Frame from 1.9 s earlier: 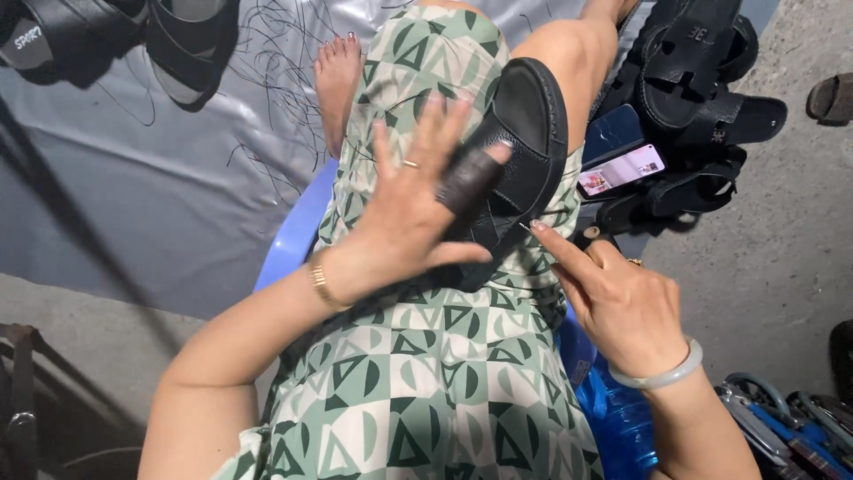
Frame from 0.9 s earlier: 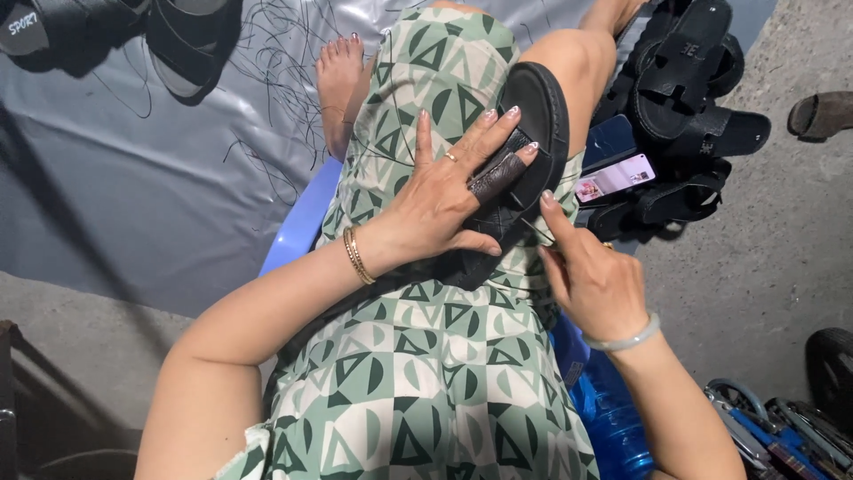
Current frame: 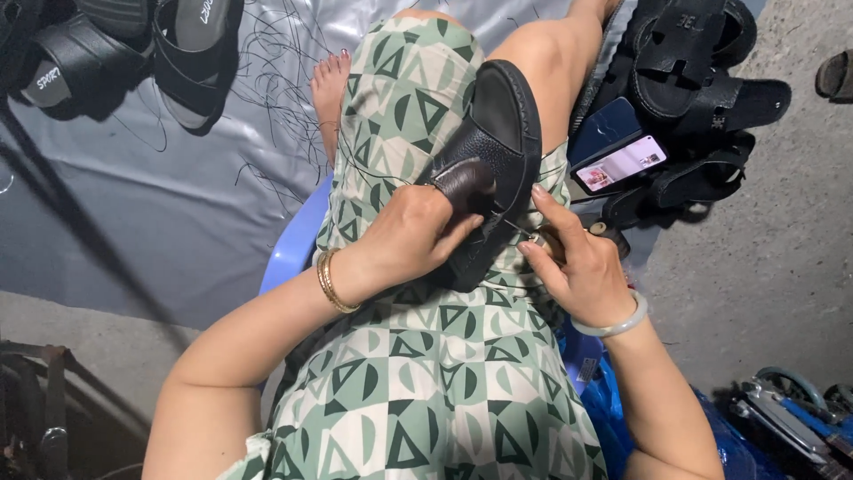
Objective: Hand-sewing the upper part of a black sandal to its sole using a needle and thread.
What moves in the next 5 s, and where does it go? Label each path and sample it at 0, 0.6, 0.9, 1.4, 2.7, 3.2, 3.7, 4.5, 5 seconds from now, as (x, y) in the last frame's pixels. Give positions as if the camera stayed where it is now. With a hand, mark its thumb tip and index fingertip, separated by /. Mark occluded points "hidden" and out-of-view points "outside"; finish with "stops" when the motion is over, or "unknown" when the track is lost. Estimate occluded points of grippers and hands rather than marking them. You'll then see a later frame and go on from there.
wooden-handled sewing awl: (536, 239) (535, 239) (533, 237) (534, 237) hidden (566, 267) (579, 252) (833, 236) (758, 243)
black sewing thread: (373, 176) (378, 176) (382, 172) (385, 172) (382, 134) (554, 208) (532, 210) (718, 209) (394, 130)
left hand: (476, 214)/(443, 231) (485, 227)/(473, 227) (493, 222)/(491, 222) (495, 222)/(501, 209) (412, 205)/(396, 183) (513, 255)/(541, 203) (474, 217)/(489, 181) (407, 194)/(393, 171) (308, 7)/(317, 52)
right hand: (522, 244)/(531, 188) (521, 242)/(526, 197) (515, 234)/(524, 186) (528, 245)/(527, 201) (503, 259)/(537, 223) (560, 238)/(549, 246) (593, 227)/(571, 225) (798, 214)/(815, 198) (602, 234)/(591, 263)

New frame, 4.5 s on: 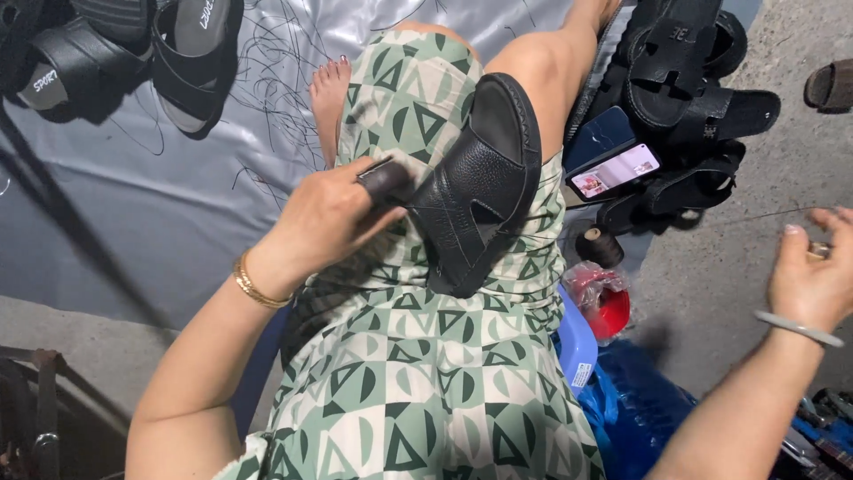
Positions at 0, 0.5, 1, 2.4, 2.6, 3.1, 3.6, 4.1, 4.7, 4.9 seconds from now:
wooden-handled sewing awl: (817, 249) (745, 256) (635, 266) (562, 261) (559, 263) (528, 239) (529, 244) (537, 246) (561, 246) (657, 296)
black sewing thread: (706, 223) (395, 144) (533, 216) (373, 121) (373, 121) (373, 121) (364, 181) (378, 196) (385, 195) (584, 248)
left hand: (406, 205)/(393, 183) (313, 28)/(321, 69) (515, 257)/(481, 245) (486, 262)/(494, 152) (487, 261)/(496, 154) (488, 259)/(499, 160) (458, 246)/(444, 243) (481, 246)/(484, 244) (491, 259)/(495, 199) (500, 234)/(449, 241)
right hand: (784, 227)/(799, 212) (595, 247)/(584, 274) (598, 234)/(602, 246) (565, 260)/(527, 228) (575, 270)/(525, 227) (532, 252)/(523, 205) (521, 250)/(525, 202) (524, 250)/(527, 206) (569, 273)/(546, 211) (639, 312)/(620, 249)

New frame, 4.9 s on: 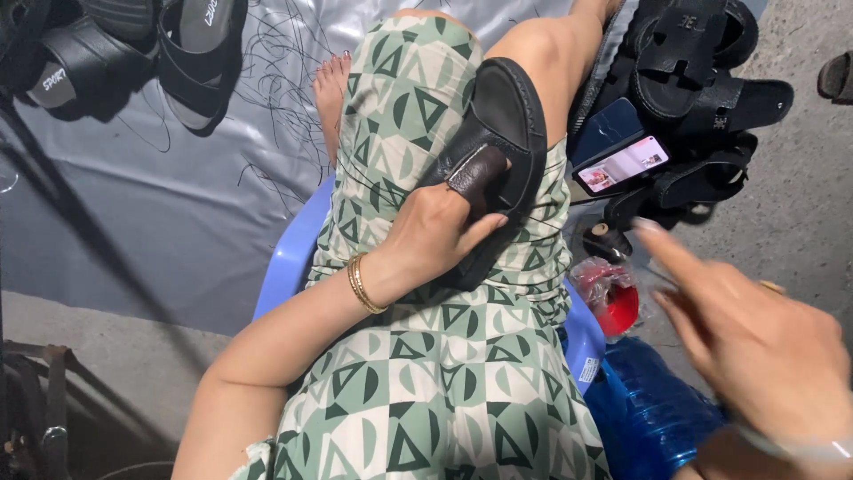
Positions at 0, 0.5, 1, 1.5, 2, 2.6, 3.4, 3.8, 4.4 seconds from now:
black leather slide sandal: (496, 157) (480, 172) (495, 156) (483, 173) (483, 173) (483, 173) (483, 173) (490, 175) (505, 175)
wooden-handled sewing awl: (662, 277) (584, 257) (541, 250) (538, 277) (718, 257) (597, 233) (597, 236) (555, 240) (583, 244)
black sewing thread: (586, 229) (544, 232) (524, 211) (456, 214) (602, 236) (400, 136) (344, 155) (351, 160) (360, 168)
left hand: (501, 218)/(449, 226) (420, 165)/(394, 139) (512, 206)/(468, 200) (433, 206)/(418, 184) (439, 188)/(446, 134) (312, 36)/(322, 81) (200, 100)/(220, 99) (465, 235)/(452, 122) (489, 253)/(505, 136)
right hand: (644, 295)/(624, 231) (539, 266)/(564, 245) (558, 199)/(551, 219) (526, 248)/(505, 203) (681, 235)/(749, 189) (563, 223)/(568, 236) (589, 245)/(587, 200) (570, 254)/(538, 218) (564, 254)/(537, 211)

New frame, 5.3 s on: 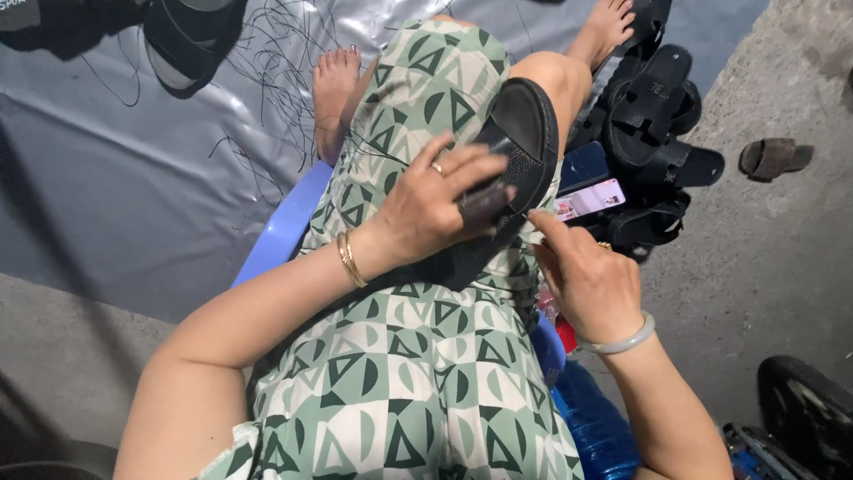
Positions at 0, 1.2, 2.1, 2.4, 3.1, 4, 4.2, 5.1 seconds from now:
wooden-handled sewing awl: (540, 240) (539, 214) (540, 212) (539, 211) (537, 213) (547, 223) (632, 257) (558, 263)
black sewing thread: (380, 149) (389, 175) (382, 180) (383, 181) (383, 182) (384, 173) (577, 230) (521, 232)
left hand: (501, 227)/(504, 182) (502, 220)/(504, 211) (489, 216)/(497, 209) (491, 214)/(497, 207) (495, 219)/(495, 203) (518, 217)/(527, 184) (532, 213)/(480, 216) (489, 264)/(504, 246)
right hand: (536, 245)/(535, 210) (550, 221)/(546, 186) (545, 220)/(545, 190) (544, 219)/(544, 190) (540, 221)/(541, 189) (590, 263)/(556, 211) (665, 295)/(629, 243) (555, 252)/(522, 232)

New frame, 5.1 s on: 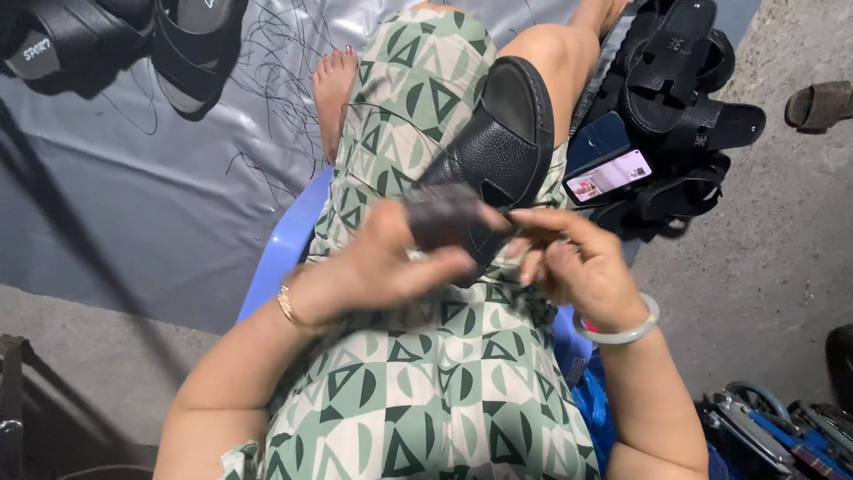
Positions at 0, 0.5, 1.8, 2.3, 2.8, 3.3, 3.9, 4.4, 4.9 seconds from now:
black leather slide sandal: (493, 163) (493, 163) (517, 174) (514, 181) (504, 179) (501, 181) (513, 183) (506, 162) (502, 159)
wooden-handled sewing awl: (553, 253) hidden (583, 235) (569, 225) (564, 231) (579, 248) (543, 216) (551, 227) (536, 202)
black sewing thread: (512, 224) (683, 202) hidden hidden hidden hidden hidden hidden hidden
left hand: (472, 262)/(485, 242) (433, 190)/(422, 164) (472, 169)/(456, 81) (509, 212)/(504, 174) (538, 155)/(515, 167) (533, 152)/(517, 163) (553, 148)/(530, 147) (482, 189)/(476, 193) (480, 221)/(473, 231)

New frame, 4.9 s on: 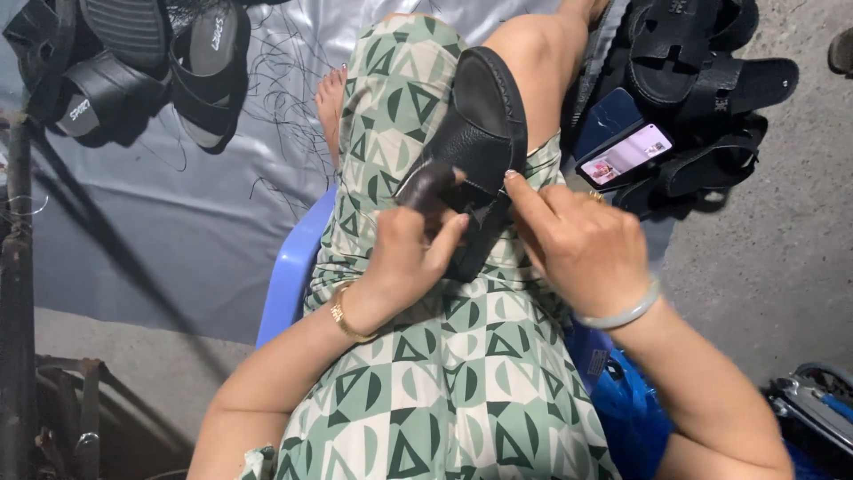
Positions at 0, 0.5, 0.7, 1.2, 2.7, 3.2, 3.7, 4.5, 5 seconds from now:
black leather slide sandal: (473, 157) (479, 165) (485, 162) (477, 151) (471, 164) (471, 164) (461, 184) (608, 203) hidden
wooden-handled sewing awl: (510, 196) (506, 197) (525, 201) (667, 245) (669, 231) (571, 233) (509, 238) hidden hidden
black sewing thread: hidden hidden hidden (579, 220) (392, 164) (386, 149) hidden hidden hidden
left hand: (458, 221)/(453, 232) (474, 203)/(464, 136) (473, 213)/(449, 146) (478, 214)/(480, 173) (291, 100)/(310, 124) (304, 52)/(311, 89) (493, 165)/(451, 142) (752, 263)/(706, 238) unknown
right hand: (524, 216)/(513, 185) (548, 198)/(518, 187) (598, 229)/(519, 178) (671, 263)/(648, 216) (653, 208)/(655, 178) (580, 197)/(576, 222) (497, 243)/(500, 205) (511, 242)/(513, 213) (519, 248)/(514, 242)

